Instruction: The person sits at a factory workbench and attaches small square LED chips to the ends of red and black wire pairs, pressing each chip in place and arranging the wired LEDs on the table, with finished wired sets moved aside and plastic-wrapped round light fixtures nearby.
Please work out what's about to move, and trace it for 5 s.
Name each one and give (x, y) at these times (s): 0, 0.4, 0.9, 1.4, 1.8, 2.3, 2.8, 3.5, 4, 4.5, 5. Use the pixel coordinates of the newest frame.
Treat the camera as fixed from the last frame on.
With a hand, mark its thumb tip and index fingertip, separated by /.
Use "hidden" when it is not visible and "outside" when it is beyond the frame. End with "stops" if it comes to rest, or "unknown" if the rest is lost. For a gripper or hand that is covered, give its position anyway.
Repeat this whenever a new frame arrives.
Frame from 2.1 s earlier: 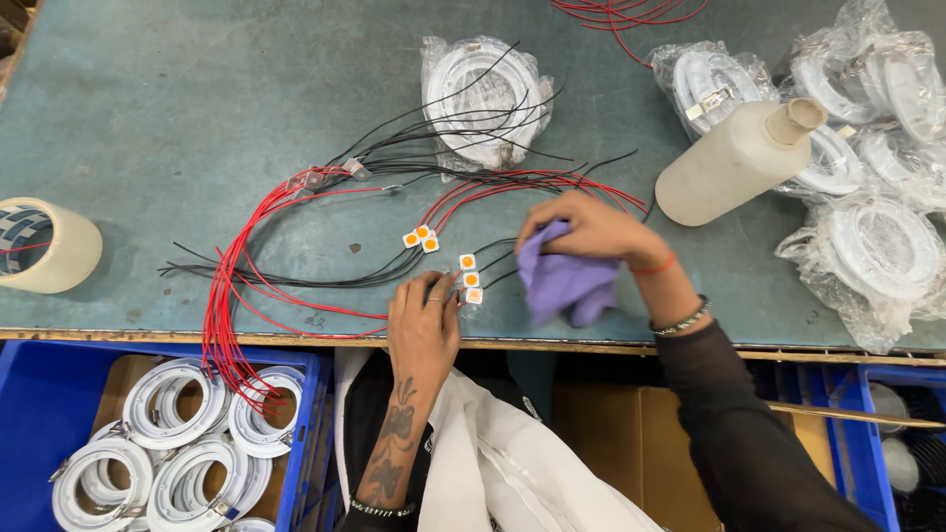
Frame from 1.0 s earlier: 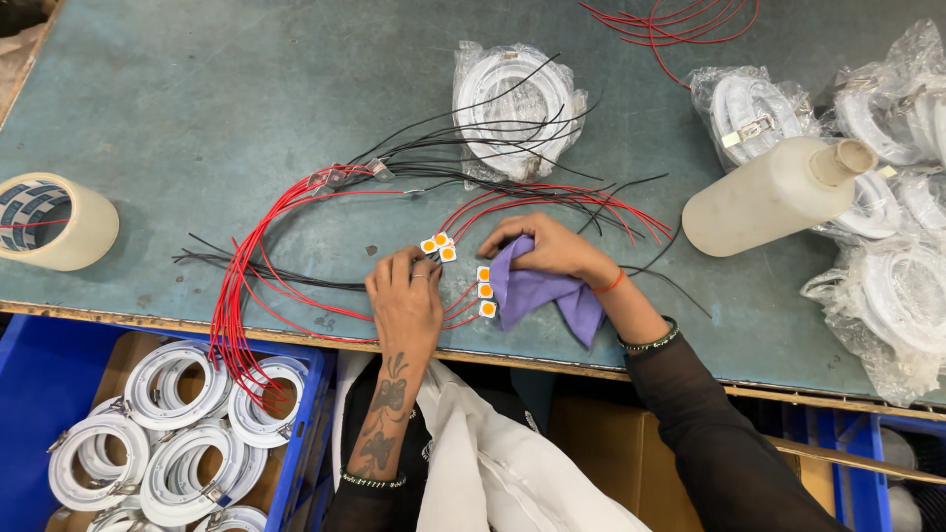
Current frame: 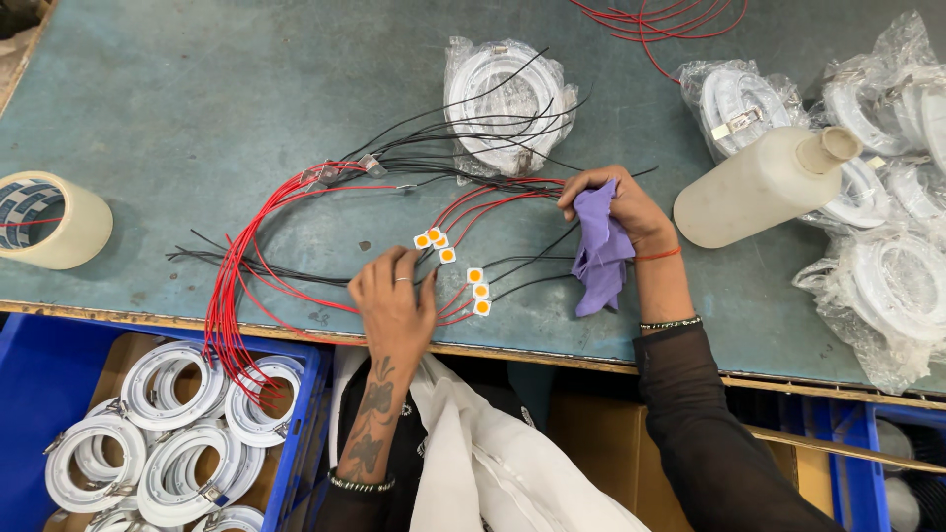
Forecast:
purple cloth: (599, 248) (601, 249) (597, 251) (596, 253) (578, 268) (556, 289) (558, 286) (543, 245) (545, 238) (546, 236) (561, 232)
bunch of LED chips with red and black wires: (435, 242) (434, 241) (431, 244) (418, 208) (412, 177) outside (341, 110) (420, 204) (432, 218) (446, 217) (434, 215)
left hand: (431, 277)/(415, 250) (417, 283)/(394, 254) (399, 278)/(391, 268) (379, 227)/(372, 225) (368, 176)/(375, 178) (161, 20)/(190, 41) outside (469, 161)/(470, 152) (480, 180)/(490, 172) (430, 274)/(409, 238) (349, 250)/(357, 238)
right hand: (580, 208)/(565, 204) (583, 209)/(567, 203) (578, 211)/(562, 206) (581, 215)/(560, 209) (567, 243)/(532, 235) (527, 270)/(498, 264) (532, 265)/(500, 262) (536, 199)/(522, 158) (541, 190)/(523, 174) (544, 179)/(534, 165) (555, 184)/(543, 172)

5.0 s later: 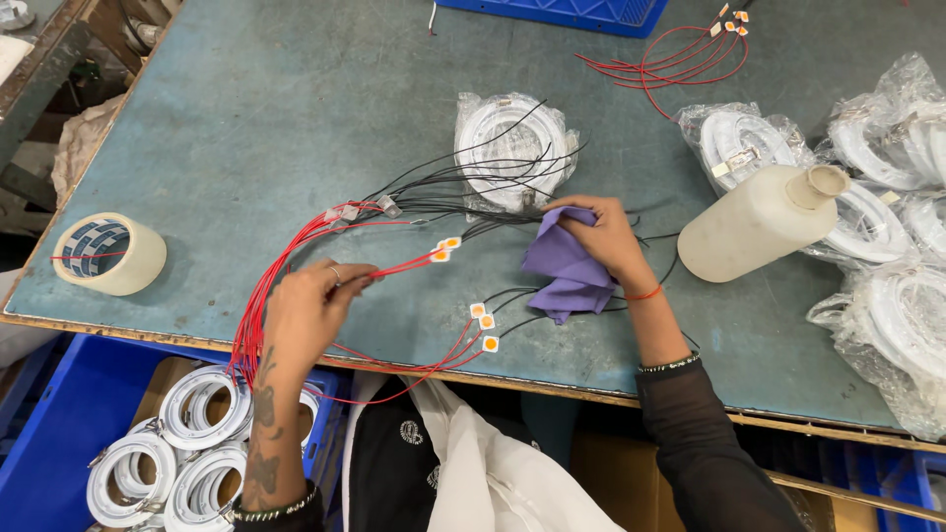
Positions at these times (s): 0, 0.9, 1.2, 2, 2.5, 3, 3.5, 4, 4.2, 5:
purple cloth: (566, 266) (600, 249) (592, 264) (541, 288) (512, 306) (516, 309) (500, 312) stops
bunch of LED chips with red and black wires: (445, 250) (430, 264) stops
left hand: (364, 281)/(371, 271) (416, 268)/(414, 260) (433, 326)/(448, 299) (438, 329)/(450, 307) (441, 327)/(448, 305) (441, 329)/(450, 307) stops
right hand: (560, 220)/(548, 209) (606, 194)/(594, 186) (584, 215)/(570, 208) (517, 268)/(498, 256) (478, 290)/(469, 279) (480, 297)/(484, 283) (466, 295)/(477, 279) stops

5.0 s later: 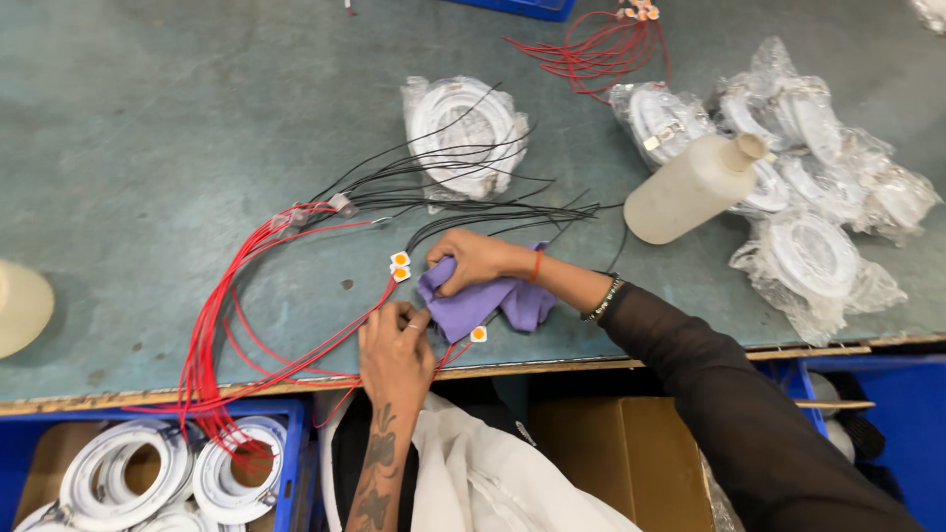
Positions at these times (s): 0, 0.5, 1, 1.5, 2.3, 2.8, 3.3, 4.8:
purple cloth: (477, 301) (510, 288) (538, 297) (541, 329) (598, 290) (492, 279) (487, 286) (487, 286)
left hand: (418, 335)/(426, 313) (416, 329)/(432, 301) (427, 311)/(419, 291) (508, 349)/(509, 318) (530, 374)/(540, 354) (423, 327)/(435, 304) stops
right hand: (444, 293)/(449, 277) (516, 270)/(477, 273) (563, 280)/(523, 268) (547, 295)/(539, 274) (572, 263)/(576, 253) (461, 265)/(450, 261) (459, 284)/(450, 274) (458, 275)/(454, 269)

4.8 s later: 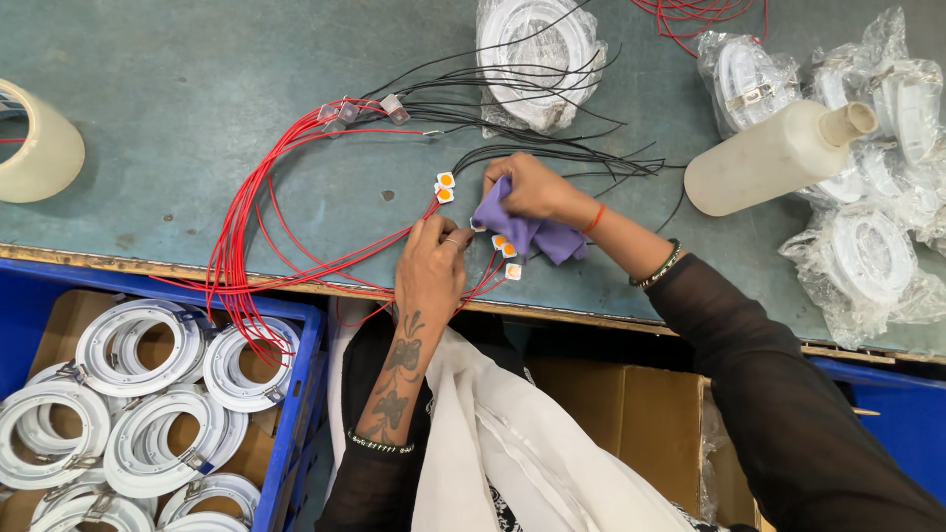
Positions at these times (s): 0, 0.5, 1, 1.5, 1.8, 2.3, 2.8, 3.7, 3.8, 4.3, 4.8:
purple cloth: (523, 228) (524, 229) (534, 222) (527, 223) (529, 212) (524, 204) (506, 211) (510, 205) (511, 206) stops
LED chip with red and black wires: (477, 225) (476, 226) (478, 223) (478, 224) (479, 228) (490, 226) (496, 227) (494, 235) stops
left hand: (456, 248)/(470, 232) (455, 249)/(469, 233) (455, 248)/(469, 232) (454, 248)/(468, 232) (456, 249)/(468, 234) (464, 248)/(477, 236) (454, 240)/(460, 227) (406, 217)/(406, 208) (409, 218)/(407, 208) (423, 233)/(433, 224) (424, 234)/(436, 222)
right hand: (496, 211)/(493, 204) (496, 213)/(500, 205) (506, 212)/(506, 202) (492, 214)/(502, 203) (499, 193)/(500, 189) (483, 181)/(480, 178) (466, 189)/(465, 185) (474, 185)/(467, 180) (472, 185)/(464, 182) (471, 189)/(462, 187) (466, 202)/(457, 192)

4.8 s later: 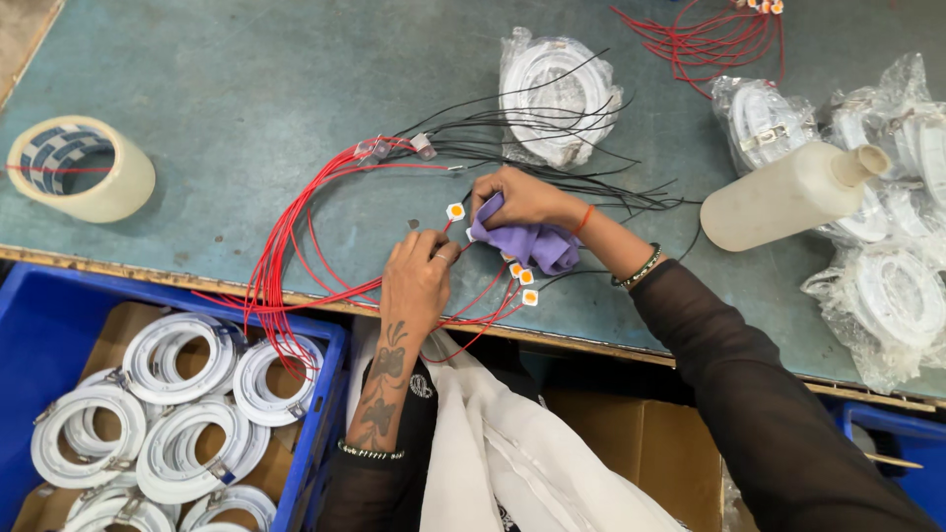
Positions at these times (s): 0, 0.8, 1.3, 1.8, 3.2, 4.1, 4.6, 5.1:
left hand: (446, 260)/(457, 249) (459, 257)/(471, 245) (457, 257)/(469, 245) (456, 256)/(469, 245) (455, 256)/(471, 245) (456, 253)/(471, 243) (456, 255)/(469, 244) (449, 244)/(444, 233)
right hand: (487, 230)/(478, 221) (493, 233)/(496, 223) (489, 229)/(493, 219) (488, 229)/(490, 220) (498, 220)/(496, 214) (499, 222)/(499, 218) (494, 198)/(493, 196) (502, 204)/(495, 200)

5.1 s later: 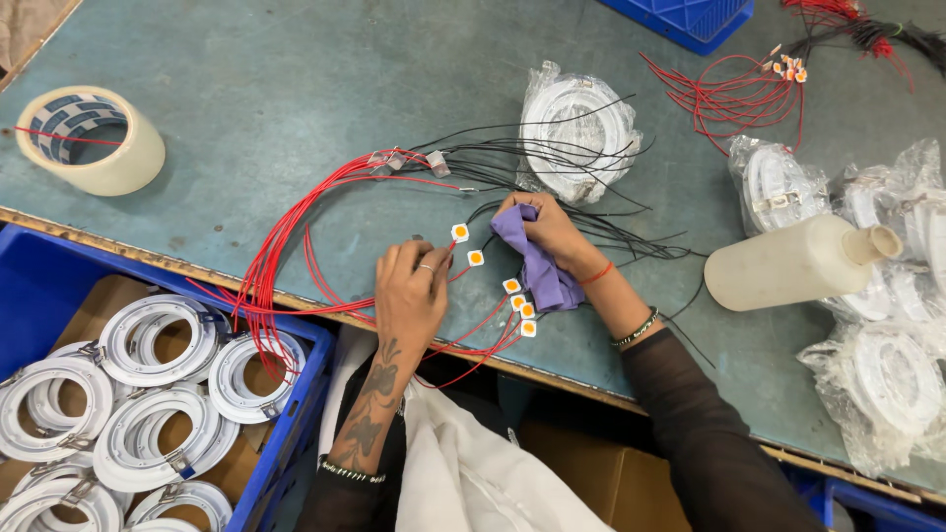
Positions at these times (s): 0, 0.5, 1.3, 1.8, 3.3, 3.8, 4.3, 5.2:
purple cloth: (535, 262) (542, 258) (526, 271) (529, 272) (525, 251) (515, 262) stops
bunch of LED chips with red and black wires: (460, 232) (460, 232) (435, 214) (439, 230) stops
LED chip with red and black wires: (476, 257) (501, 270) (503, 281) stops
left hand: (447, 263)/(444, 251) (470, 309)/(489, 289) (413, 225)/(415, 217) (443, 268)/(445, 262) (449, 265)/(455, 255) stops
right hand: (506, 229)/(500, 224) (509, 226)/(504, 225) (491, 249)/(491, 248) (497, 249)/(490, 246) (486, 244)/(488, 236) (478, 245)/(483, 235) stops

